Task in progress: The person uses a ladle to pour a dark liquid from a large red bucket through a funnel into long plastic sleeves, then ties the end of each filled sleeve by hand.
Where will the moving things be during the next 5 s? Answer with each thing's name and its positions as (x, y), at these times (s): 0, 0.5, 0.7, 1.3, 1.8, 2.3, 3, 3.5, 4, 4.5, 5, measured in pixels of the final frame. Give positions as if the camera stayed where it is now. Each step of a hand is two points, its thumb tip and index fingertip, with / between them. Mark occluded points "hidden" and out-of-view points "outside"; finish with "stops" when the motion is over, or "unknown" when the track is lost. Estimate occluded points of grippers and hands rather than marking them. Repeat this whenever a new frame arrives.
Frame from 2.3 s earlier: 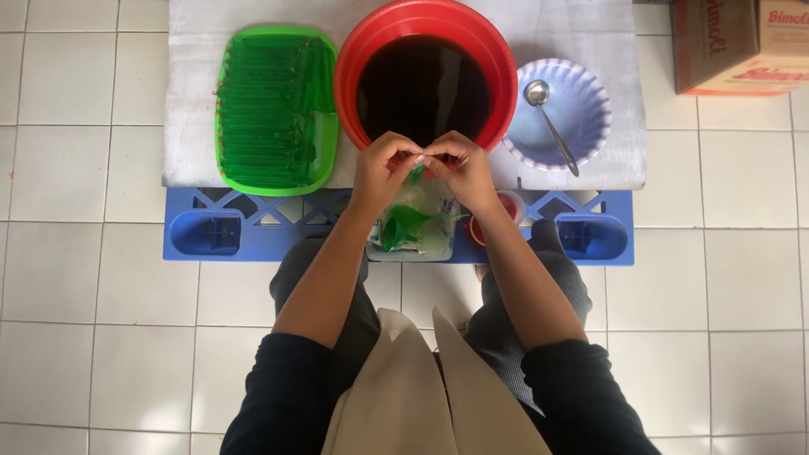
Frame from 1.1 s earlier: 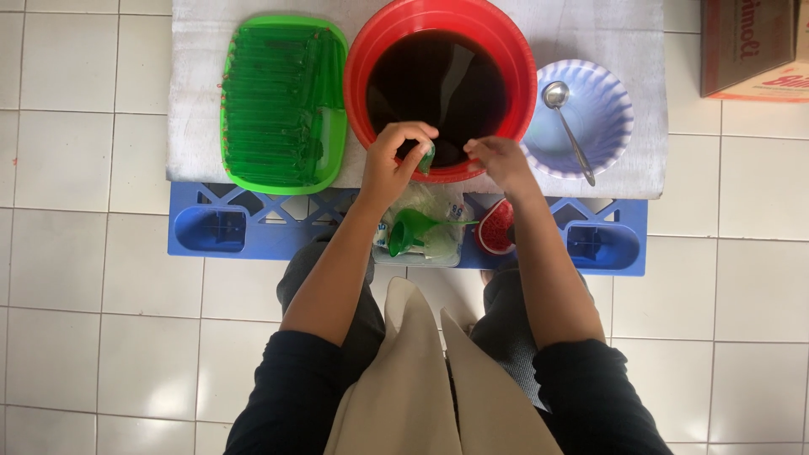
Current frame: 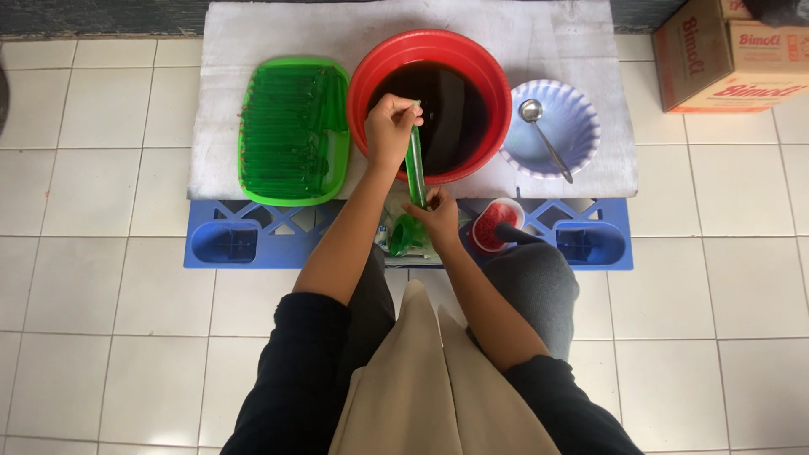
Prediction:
filled green plastic sleeve: (415, 167) (432, 160) (425, 166) (417, 169) (415, 179) (412, 178) (408, 171) (422, 178) (450, 191) (442, 199) (443, 215)
left hand: (414, 107)/(415, 105) (424, 95)/(426, 99) (423, 108)/(422, 105) (419, 106)/(418, 107) (415, 109)/(412, 111) (417, 107)/(419, 107) (420, 100)/(419, 103) (443, 129)/(443, 128) (449, 137)/(441, 141) (439, 161)/(446, 151) (439, 170)/(437, 168)
right hand: (405, 204)/(427, 203) (441, 164)/(423, 177) (417, 175)/(425, 186) (411, 177)/(411, 187) (427, 167)/(410, 185) (425, 165)/(407, 188) (396, 192)/(391, 185) (441, 153)/(431, 151) (438, 158)/(442, 154) (440, 163)/(441, 171) (441, 172)/(436, 177)

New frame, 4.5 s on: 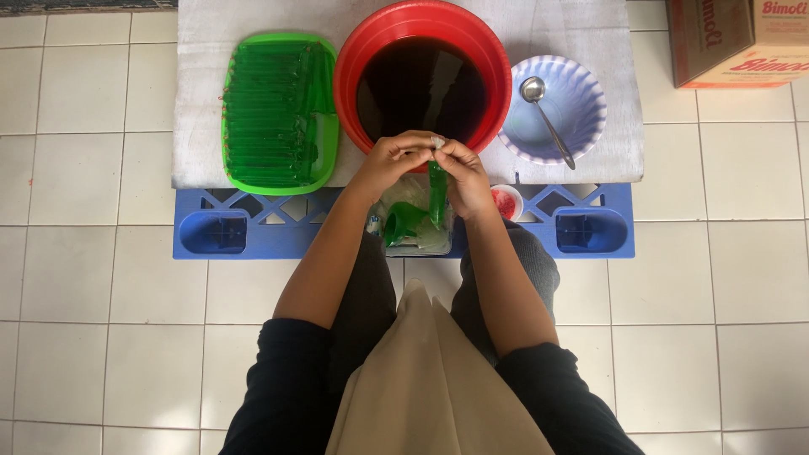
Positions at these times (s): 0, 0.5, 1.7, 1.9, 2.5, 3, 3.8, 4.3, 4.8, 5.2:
filled green plastic sleeve: (437, 192) (439, 208) (429, 195) (427, 187) (439, 224) (445, 204) (514, 169) (457, 140) (432, 148) (418, 159)
left hand: (433, 153)/(441, 141) (433, 161)/(431, 158) (424, 154)/(427, 158) (418, 154)/(421, 157) (447, 152)/(439, 156) (450, 138)/(444, 141) (442, 133)/(445, 134) (438, 137)/(440, 140) (415, 138)/(416, 140) (417, 143)/(419, 144)
right hand: (435, 152)/(437, 160) (436, 161)/(432, 165) (432, 156)/(433, 154) (436, 152)/(435, 149) (464, 159)/(468, 144) (481, 148)/(483, 146) (446, 174)/(449, 180) (462, 143)/(465, 107) (415, 155)/(429, 108) (419, 154)/(428, 127)

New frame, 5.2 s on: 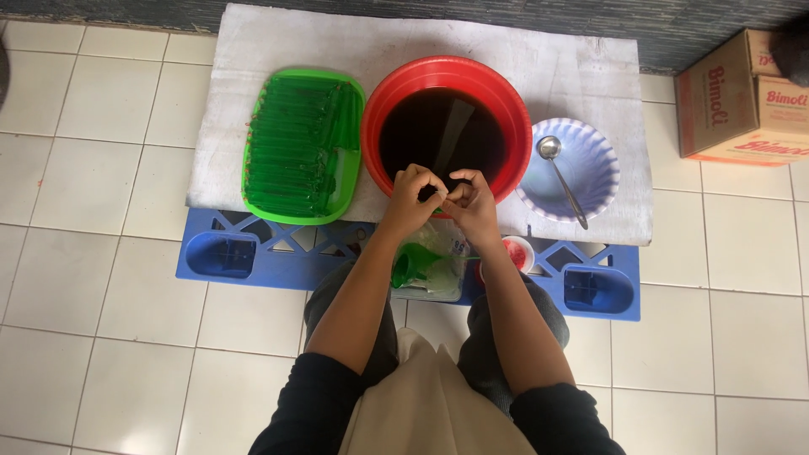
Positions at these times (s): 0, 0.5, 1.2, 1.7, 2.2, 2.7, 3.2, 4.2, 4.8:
filled green plastic sleeve: (439, 207) (432, 229) (440, 218) (438, 210) (425, 220) (431, 220) (431, 211) (441, 219) (440, 222)
left hand: (441, 193)/(442, 195) (441, 208)/(456, 208) (447, 193)/(452, 196) (433, 182)/(437, 185) (430, 194)/(431, 193) (431, 192)/(436, 182) (431, 188)/(430, 161) (450, 186)/(442, 162) (447, 187)/(432, 157)
right hand: (439, 202)/(450, 178) (443, 218)/(462, 205) (444, 212)/(451, 206) (441, 198)/(438, 196) (431, 204)/(430, 202) (437, 203)/(436, 199) (445, 204)/(442, 201) stops

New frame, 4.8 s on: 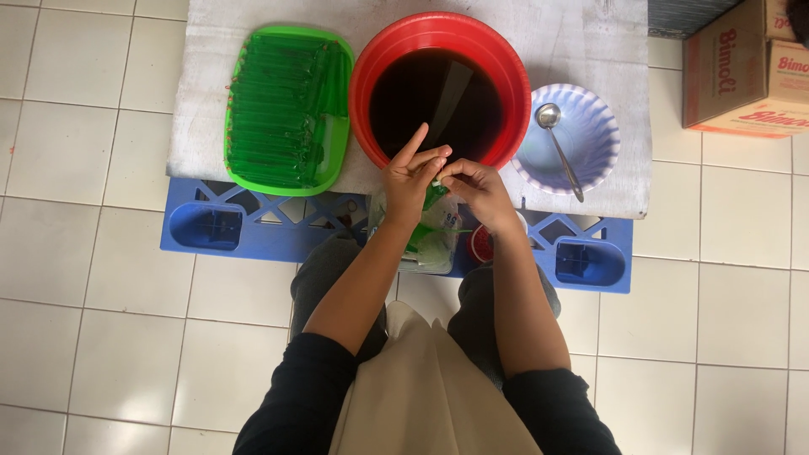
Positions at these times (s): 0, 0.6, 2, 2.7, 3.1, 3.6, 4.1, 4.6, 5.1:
filled green plastic sleeve: (434, 196) (430, 186) (429, 192) (430, 177) (440, 169) (448, 198) (442, 166) (430, 199) (443, 175)
left hand: (442, 159)/(426, 125) (442, 150)/(424, 116) (448, 187)/(442, 131) (437, 149)/(419, 127) (444, 148)/(424, 135) (461, 164)/(446, 149) (455, 167)/(433, 144) (452, 174)/(432, 149) (457, 175)/(441, 148)
right hand: (444, 178)/(439, 178) (438, 176)/(435, 169) (441, 182)/(444, 177) (446, 165)/(449, 166) (457, 159)/(463, 133) (461, 152)/(479, 132) (454, 160)/(480, 123) (444, 170)/(466, 129) (452, 165)/(453, 156)

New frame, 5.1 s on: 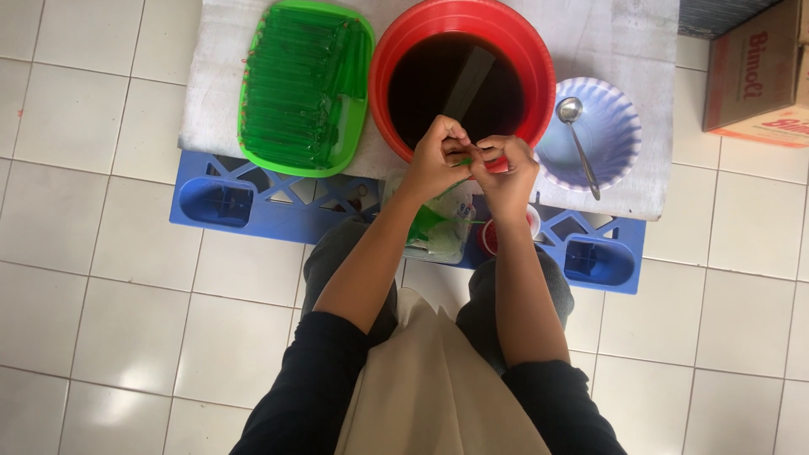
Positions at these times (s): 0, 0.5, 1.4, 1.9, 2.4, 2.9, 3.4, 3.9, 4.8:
filled green plastic sleeve: (463, 164) (418, 146) (348, 112) (345, 112) (346, 87) (350, 92) (350, 92) hidden hidden
green plastic funnel: (422, 225) (422, 225) (422, 225) (422, 225) (422, 225) (422, 225) (422, 225) (410, 224) (451, 221)
left hand: (479, 164)/(464, 136) (419, 116)/(409, 102) (338, 163)/(339, 151) (330, 164)/(333, 153) (329, 157)/(332, 142) (337, 166)/(336, 153) (372, 156)/(371, 146) (397, 206)/(397, 207) (400, 212)/(404, 210)
right hand: (474, 154)/(477, 144) (404, 184)/(410, 161) (342, 147)/(350, 128) (337, 158)/(335, 143) (332, 118)/(323, 97) (348, 135)/(338, 115) (424, 213)/(418, 206) (421, 244)/(417, 229) (463, 235)/(460, 228)

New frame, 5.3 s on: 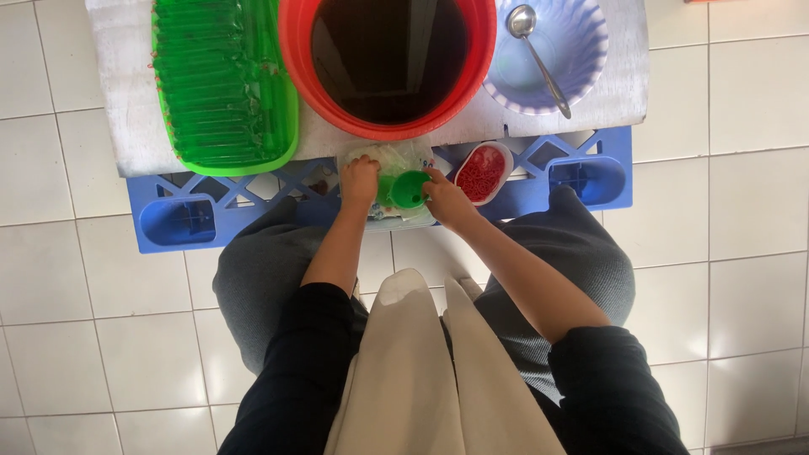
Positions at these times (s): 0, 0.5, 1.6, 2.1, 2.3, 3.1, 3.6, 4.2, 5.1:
green plastic funnel: (410, 190) (408, 192) (406, 194) (418, 136) (399, 115) (379, 94) (392, 87) (391, 88) (379, 83)
empty clear plastic sleeve: hidden hidden (385, 178) (368, 182) (379, 167) (373, 162) (377, 159) (373, 155) (373, 150)
left hand: (372, 171)/(374, 174) (381, 176)/(377, 152) (377, 168)/(378, 169) (367, 164)/(367, 149) (377, 147)/(376, 138) (383, 139)/(359, 122) (391, 136)/(376, 113) (386, 133)/(376, 111) (387, 129)/(380, 112)
right hand: (426, 204)/(423, 199) (420, 204)/(418, 200) (419, 205)/(417, 198) (440, 142)/(441, 140) (428, 120)/(428, 118) (410, 96)/(414, 95) (421, 90)/(426, 89) (424, 94)/(424, 96) (408, 101)/(412, 102)

